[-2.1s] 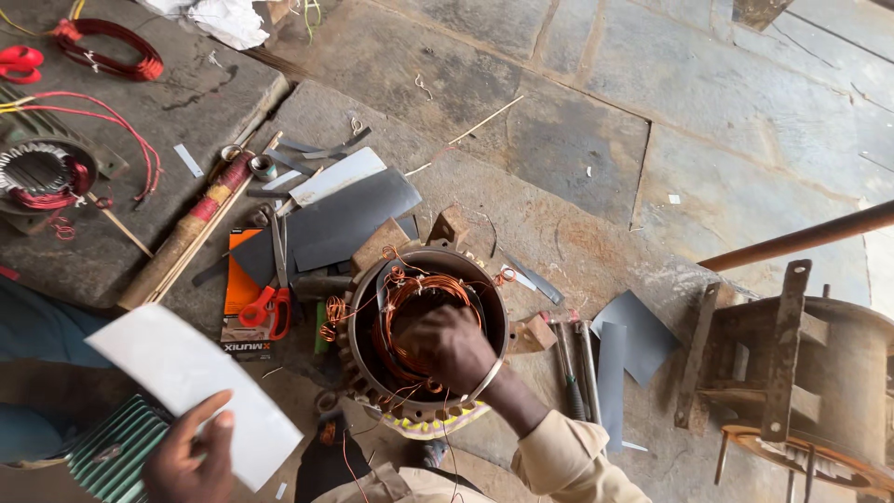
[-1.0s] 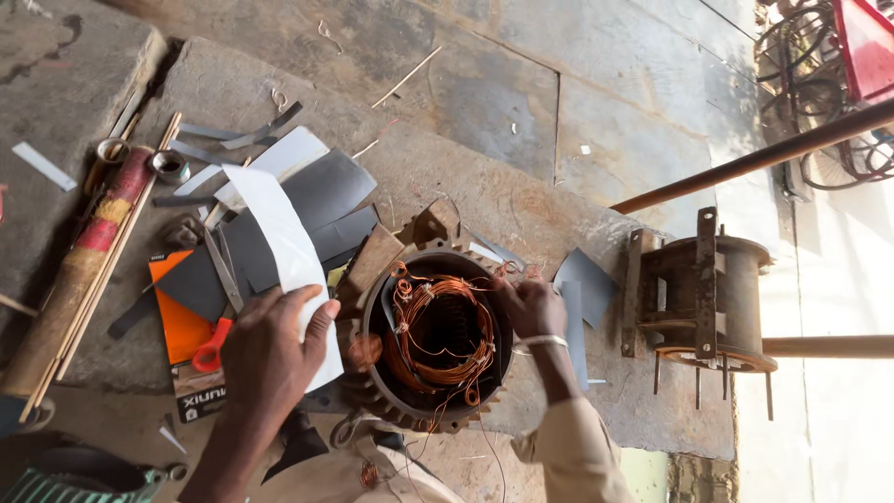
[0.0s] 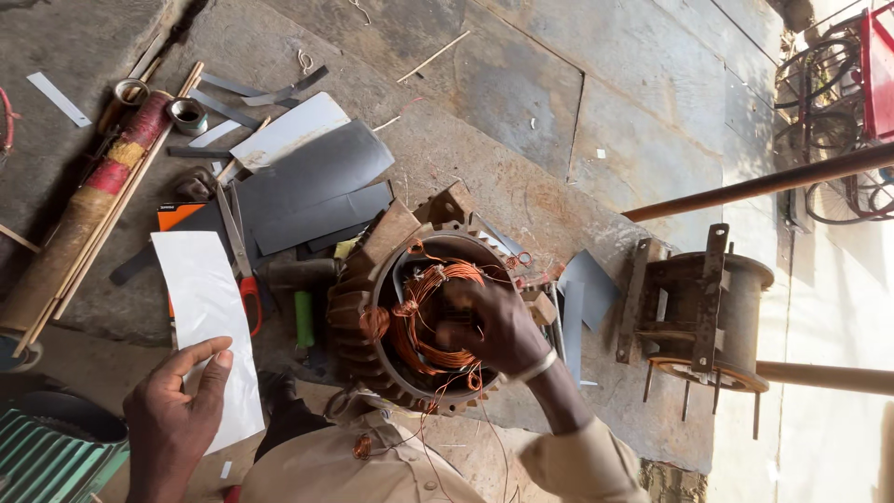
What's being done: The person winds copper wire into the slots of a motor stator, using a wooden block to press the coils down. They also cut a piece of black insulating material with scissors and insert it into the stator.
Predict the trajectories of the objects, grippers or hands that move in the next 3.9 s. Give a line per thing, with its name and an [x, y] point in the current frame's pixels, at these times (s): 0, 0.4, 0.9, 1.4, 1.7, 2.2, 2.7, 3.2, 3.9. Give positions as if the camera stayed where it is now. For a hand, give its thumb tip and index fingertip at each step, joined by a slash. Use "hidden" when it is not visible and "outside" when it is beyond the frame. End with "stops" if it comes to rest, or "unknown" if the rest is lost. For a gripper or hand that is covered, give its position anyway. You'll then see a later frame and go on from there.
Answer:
white insulation paper sheet: [210, 335] [180, 374] [128, 416] [368, 183] [388, 209] [365, 322] [348, 405] [330, 407] [335, 403]
left hand: [220, 357]/[217, 347] [185, 371]/[190, 364] [151, 402]/[81, 386] [341, 324]/[320, 314] [461, 288]/[425, 254] [470, 320]/[468, 278] [368, 316]/[340, 321] [348, 313]/[318, 322] [348, 314]/[322, 326]
right hand: [441, 325]/[445, 291] [379, 253]/[394, 270] [426, 250]/[420, 232] [500, 336]/[499, 317] [493, 308]/[490, 268] [481, 300]/[486, 282] [485, 303]/[495, 288] [483, 303]/[488, 295] [480, 305]/[484, 298]

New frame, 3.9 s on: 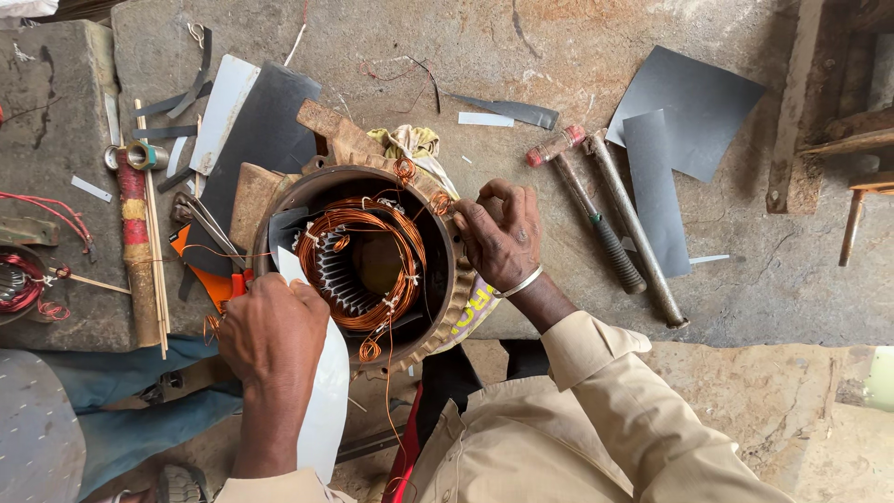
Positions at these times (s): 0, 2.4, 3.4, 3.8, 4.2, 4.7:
white insulation paper sheet: [319, 367] [393, 353] [319, 375] [317, 370] [266, 339] [132, 240]
left hand: [302, 284]/[285, 302] [342, 256]/[339, 262] [291, 263]/[283, 277] [286, 256]/[282, 266] [228, 244]/[210, 236] [81, 257]/[64, 257]
right hand: [457, 216]/[459, 205] [507, 187]/[499, 177] [457, 223]/[458, 206] [460, 224]/[462, 208] [464, 222]/[463, 200] [343, 220]/[318, 169]

